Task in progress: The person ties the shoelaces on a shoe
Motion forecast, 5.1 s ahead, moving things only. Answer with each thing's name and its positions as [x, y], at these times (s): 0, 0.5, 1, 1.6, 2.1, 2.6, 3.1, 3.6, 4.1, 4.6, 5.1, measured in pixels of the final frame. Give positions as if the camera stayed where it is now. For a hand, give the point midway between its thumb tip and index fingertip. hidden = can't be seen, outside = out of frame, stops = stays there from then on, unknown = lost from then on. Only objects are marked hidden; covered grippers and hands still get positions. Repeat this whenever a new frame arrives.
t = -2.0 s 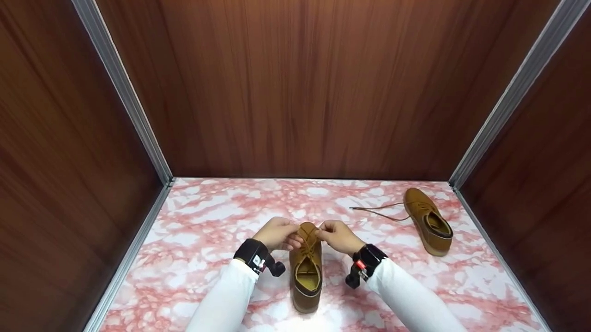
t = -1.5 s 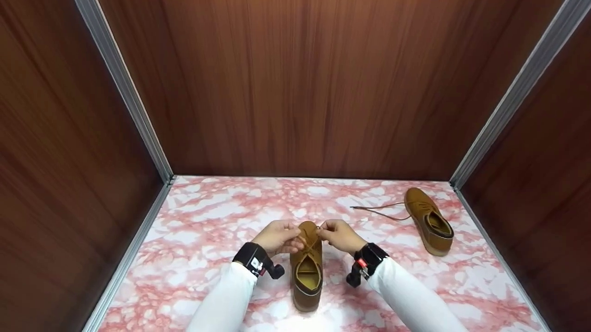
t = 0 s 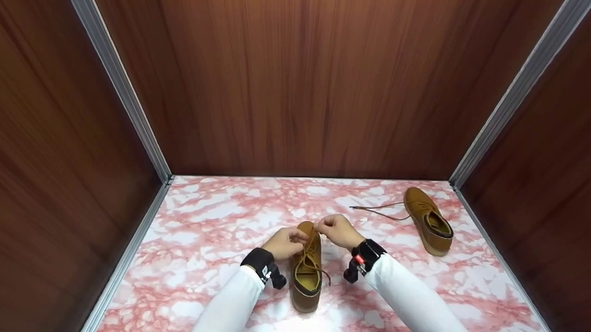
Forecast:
right hand: [321, 226] [321, 221] [333, 229] [316, 264] [317, 261] [323, 248] [321, 245] [316, 245] [318, 244] [315, 244] [322, 244]

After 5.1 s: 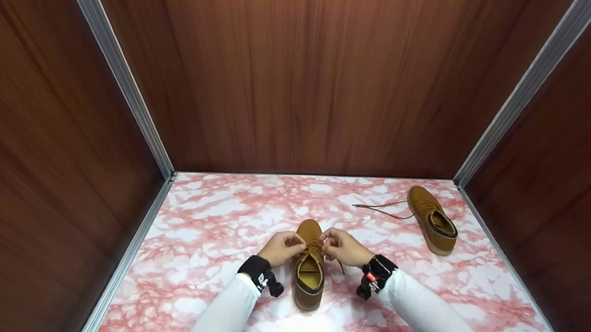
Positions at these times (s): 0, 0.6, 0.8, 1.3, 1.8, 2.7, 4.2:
left hand: [310, 243] [312, 246] [311, 246] [299, 229] [313, 242] [313, 245] [305, 240]

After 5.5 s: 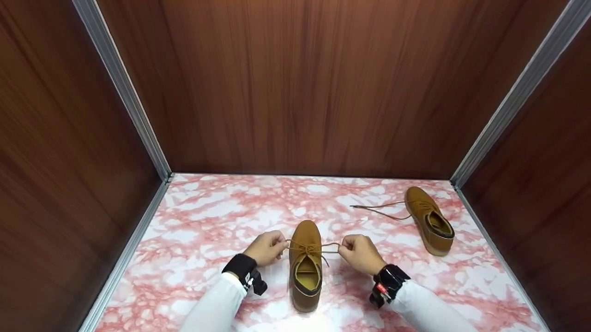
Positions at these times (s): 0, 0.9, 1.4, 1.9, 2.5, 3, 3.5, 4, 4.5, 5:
left hand: [290, 243] [285, 244] [304, 243] [315, 247] [315, 248] [315, 248] [301, 244] [298, 238] [303, 230] [306, 227]
right hand: [349, 249] [346, 252] [329, 257] [322, 256] [322, 258] [335, 268] [336, 257] [337, 236] [333, 224] [337, 228]

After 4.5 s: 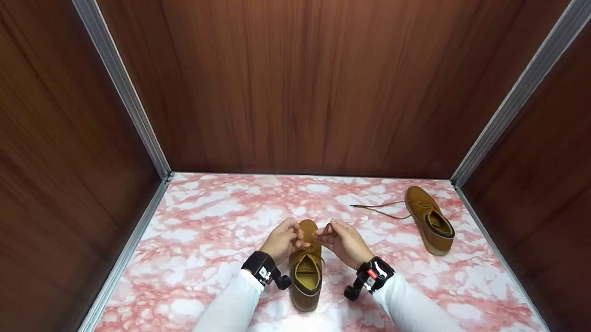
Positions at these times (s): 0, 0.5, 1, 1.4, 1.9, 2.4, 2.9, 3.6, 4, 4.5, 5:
left hand: [303, 230] [306, 226] [306, 231] [305, 233] [295, 236] [299, 249] [300, 265] [302, 268] [300, 266] [297, 261] [295, 253]
right hand: [333, 223] [337, 228] [338, 233] [338, 235] [339, 243] [346, 243] [359, 236] [390, 224] [405, 222] [416, 220] [431, 222]

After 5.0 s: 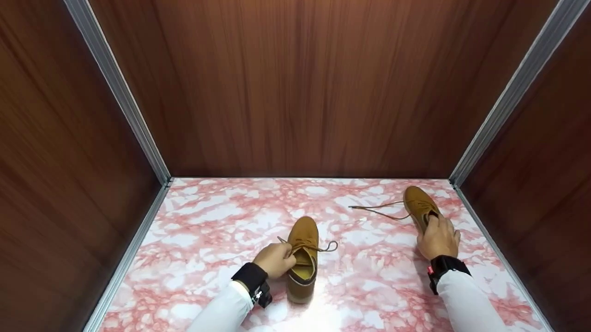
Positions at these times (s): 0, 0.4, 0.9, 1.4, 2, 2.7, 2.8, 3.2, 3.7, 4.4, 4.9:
tan suede shoe: [302, 258] [294, 233] [275, 209] [268, 210] stops
tan suede shoe: [428, 219] [428, 219] [428, 218] [428, 219] [426, 218] [407, 222] [401, 223] [376, 232] [350, 245] [326, 265] [317, 268]
brown shoelace: [307, 246] [296, 222] [278, 199] [272, 199] stops
brown shoelace: [390, 211] [390, 211] [389, 210] [390, 210] [390, 210] [378, 206] [372, 205] [355, 203] [338, 207] [313, 223] [304, 225]
left hand: [293, 255] [286, 235] [271, 208] [264, 203] [277, 218] [273, 215] [273, 215] [280, 223] [294, 237] [311, 249] [309, 252]
right hand: [429, 221] [430, 224] [431, 225] [431, 226] [429, 227] [401, 225] [396, 225] [375, 235] [350, 254] [328, 285] [323, 297]

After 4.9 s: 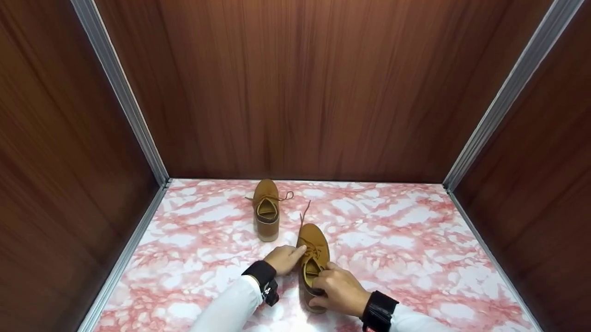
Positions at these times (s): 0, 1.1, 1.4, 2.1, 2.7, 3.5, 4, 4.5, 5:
brown shoelace: [302, 225] [302, 235] [304, 238] [308, 236] [318, 241] [321, 242] [327, 239] stops
left hand: [306, 252] [309, 254] [310, 253] [308, 249] [308, 247] [311, 231] [317, 224] [333, 231] [325, 230]
right hand: [319, 296] [321, 244] [320, 244] [325, 240] [336, 226] [344, 221] [349, 211] stops

